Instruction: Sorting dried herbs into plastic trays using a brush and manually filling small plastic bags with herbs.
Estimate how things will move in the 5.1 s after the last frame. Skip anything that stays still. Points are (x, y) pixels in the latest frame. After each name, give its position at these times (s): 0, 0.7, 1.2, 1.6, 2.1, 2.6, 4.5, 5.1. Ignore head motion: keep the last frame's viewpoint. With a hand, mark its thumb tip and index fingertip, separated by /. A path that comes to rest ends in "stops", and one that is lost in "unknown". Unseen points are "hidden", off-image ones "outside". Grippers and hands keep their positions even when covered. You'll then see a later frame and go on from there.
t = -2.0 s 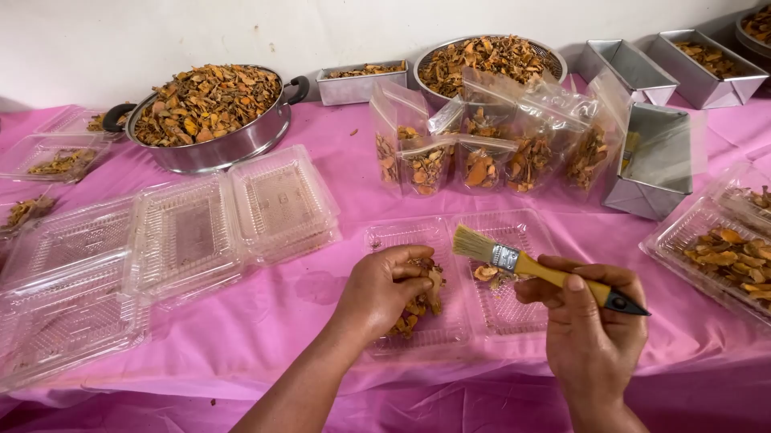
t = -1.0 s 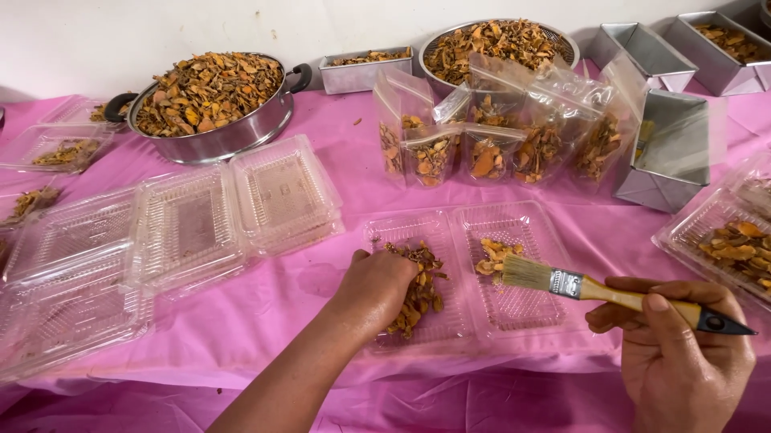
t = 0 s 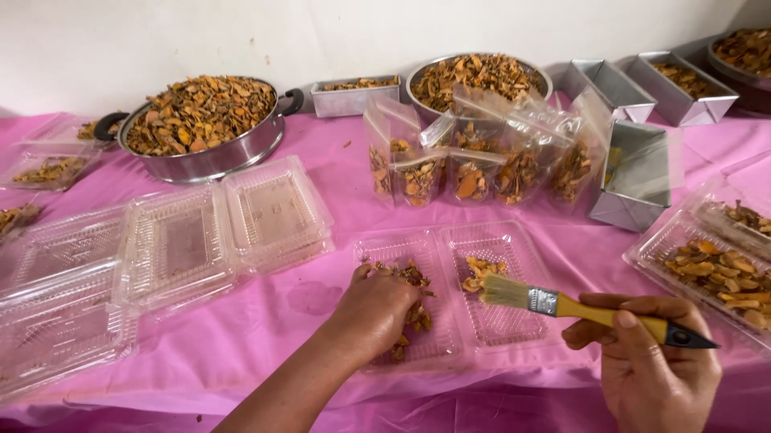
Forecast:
yellow-handled paintbrush: (587, 312) (502, 279) (583, 292) (684, 332) (672, 350) (669, 358) (686, 401) (651, 402)
dried orange herb slice: hidden (421, 255) (456, 236) hidden hidden hidden hidden hidden
left hand: (388, 315)/(405, 328) (425, 258)/(422, 248) (465, 234)/(462, 231) (480, 281)/(488, 286) (400, 295)/(410, 294) (368, 302)/(390, 316) outside (359, 325)/(381, 327)
right hand: (623, 317)/(624, 310) (525, 270)/(520, 268) (615, 297)/(615, 292) (722, 340)/(726, 331) (708, 367)/(714, 355) (709, 370)/(719, 362) (726, 416)/(722, 402) (677, 414)/(681, 402)

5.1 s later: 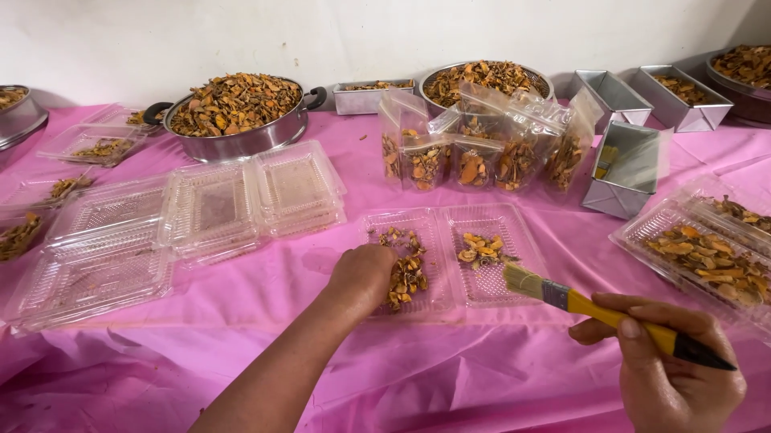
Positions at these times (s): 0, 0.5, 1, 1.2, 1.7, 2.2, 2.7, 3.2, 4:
yellow-handled paintbrush: (605, 314) (546, 290) (541, 290) (543, 288) (533, 283) (502, 235) (570, 247) (580, 271) (495, 252)
dried orange herb slice: hidden hidden hidden hidden hidden (411, 247) (470, 230) hidden hidden
left hand: (366, 281)/(386, 285) (398, 253)/(402, 257) (376, 271)/(396, 279) (386, 273)/(398, 286) (383, 255)/(408, 257) (406, 247)/(405, 231) (465, 225)/(465, 223) (405, 239)/(417, 251) (424, 267)/(430, 264)
right hand: (624, 320)/(629, 313) (560, 291)/(557, 285) (557, 294)/(555, 288) (560, 292)/(551, 282) (542, 286)/(537, 275) (513, 234)/(511, 229) (601, 249)/(610, 247) (610, 277)/(615, 268) (523, 248)/(522, 246)

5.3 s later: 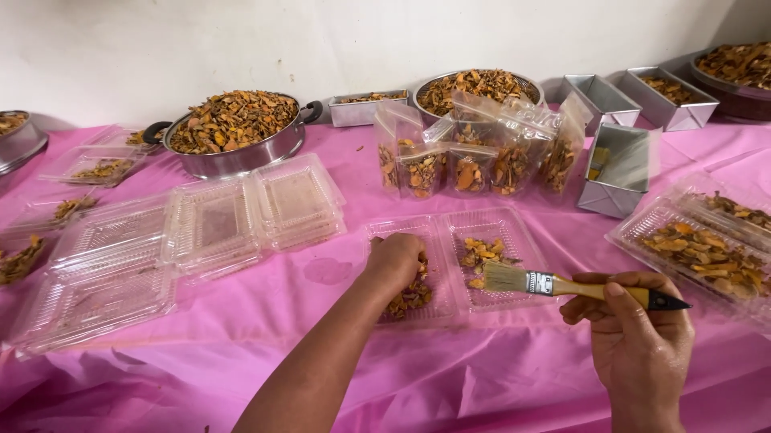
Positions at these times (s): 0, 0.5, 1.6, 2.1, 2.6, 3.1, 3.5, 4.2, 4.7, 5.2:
yellow-handled paintbrush: (578, 289) (472, 258) (585, 262) (572, 266) (486, 245) (563, 248) (592, 264) (477, 261) (538, 266) (624, 280)
dried orange herb slice: hidden hidden hidden hidden hidden hidden hidden (401, 269) (421, 240) hidden
left hand: (399, 268)/(421, 275) (414, 255)/(415, 247) (378, 272)/(411, 268) (385, 267)/(410, 276) (413, 256)/(416, 255) (469, 243)/(463, 246) (403, 269)/(412, 279) (396, 280)/(406, 275) (427, 246)/(428, 245) (432, 259)/(434, 274)
right hand: (610, 289)/(614, 283) (496, 254)/(492, 253) (609, 264)/(618, 260) (596, 267)/(602, 262) (507, 247)/(507, 244) (586, 250)/(595, 247) (616, 268)/(625, 265) (501, 255)/(500, 253) (564, 263)/(569, 260) (654, 280)/(660, 280)

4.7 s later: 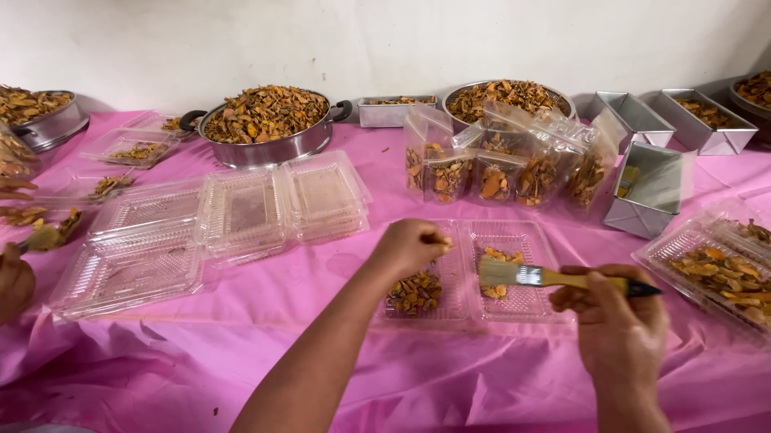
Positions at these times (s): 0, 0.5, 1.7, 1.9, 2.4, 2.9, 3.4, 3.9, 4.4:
yellow-handled paintbrush: (564, 279) (653, 300) (581, 305) (575, 304) (504, 274) (492, 255) (503, 269) (634, 278) (596, 287)
dried orange herb slice: hidden hidden hidden hidden (423, 264) (422, 270) (439, 249) hidden hidden
left hand: (450, 250)/(451, 250) (453, 264)/(455, 279) (394, 286)/(409, 285) (393, 286)/(408, 277) (410, 279)/(428, 254) (412, 276)/(416, 243) (433, 261)/(435, 228) (466, 240)/(484, 232) (394, 275)/(410, 275)
right hand: (591, 279)/(597, 275) (685, 303)/(691, 303) (610, 308)/(609, 301) (599, 307)/(600, 297) (523, 271)/(525, 269) (509, 259)/(510, 253) (529, 257)/(525, 256) (660, 279)/(668, 274) (618, 286)/(623, 281)

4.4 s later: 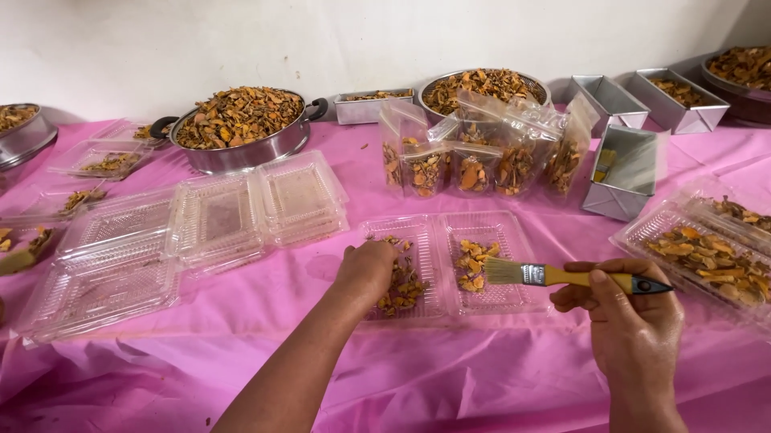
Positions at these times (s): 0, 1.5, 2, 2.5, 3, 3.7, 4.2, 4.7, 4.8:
yellow-handled paintbrush: (571, 277) (480, 230) (457, 260) (508, 261) (608, 261) (552, 267) (530, 275) (519, 271) (497, 263)
dried orange herb slice: hidden (406, 248) (393, 234) (407, 236) hidden hidden hidden hidden hidden
left hand: (374, 275)/(392, 274) (407, 251)/(404, 242) (397, 239)/(396, 234) (413, 240)/(408, 232) (459, 256)/(472, 257) (398, 263)/(401, 273) (370, 282)/(388, 283) (386, 267)/(397, 258) (396, 271)/(405, 260)
right hand: (592, 274)/(597, 269) (496, 229)/(501, 228) (481, 249)/(477, 251) (534, 258)/(534, 258) (637, 259)/(645, 261) (578, 265)/(583, 264) (554, 273)/(557, 267) (538, 269)/(541, 262) (519, 259)/(524, 252)

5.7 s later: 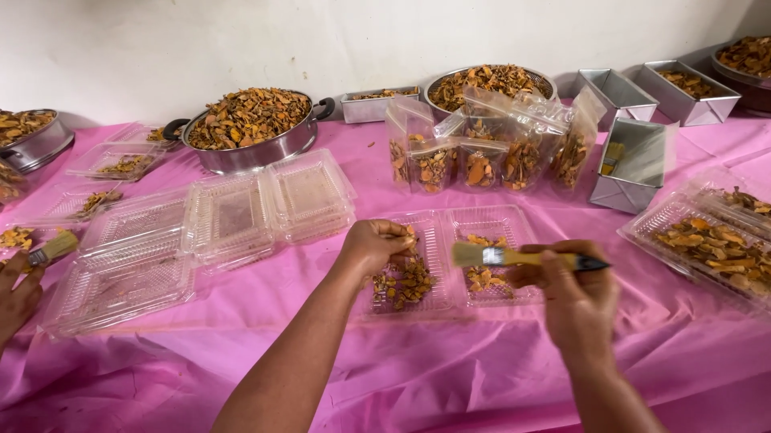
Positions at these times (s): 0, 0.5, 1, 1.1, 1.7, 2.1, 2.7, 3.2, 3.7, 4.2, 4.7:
yellow-handled paintbrush: (525, 257) (625, 259) (575, 271) (572, 270) (466, 250) (461, 254) (483, 236) (589, 250) (617, 261) (596, 269) (607, 277)
dried orange herb slice: hidden hidden hidden hidden (404, 248) (405, 243) (408, 248) (429, 234) hidden hidden hidden
left hand: (411, 244)/(411, 236) (480, 251)/(494, 251) (407, 272)/(416, 277) (400, 274)/(416, 275) (408, 253)/(406, 238) (405, 246)/(403, 235) (407, 245)/(404, 234) (435, 232)/(433, 221) (503, 238)/(502, 255) (492, 251)/(513, 250) (484, 254)/(504, 237)
right hand: (547, 256)/(548, 251) (656, 258)/(661, 257) (601, 269)/(607, 265) (597, 269)/(601, 265) (491, 245)/(494, 241) (487, 244)/(490, 240) (503, 235)/(507, 231) (612, 250)/(619, 249) (643, 262)/(652, 260) (624, 271)/(632, 265) (634, 282)/(641, 276)

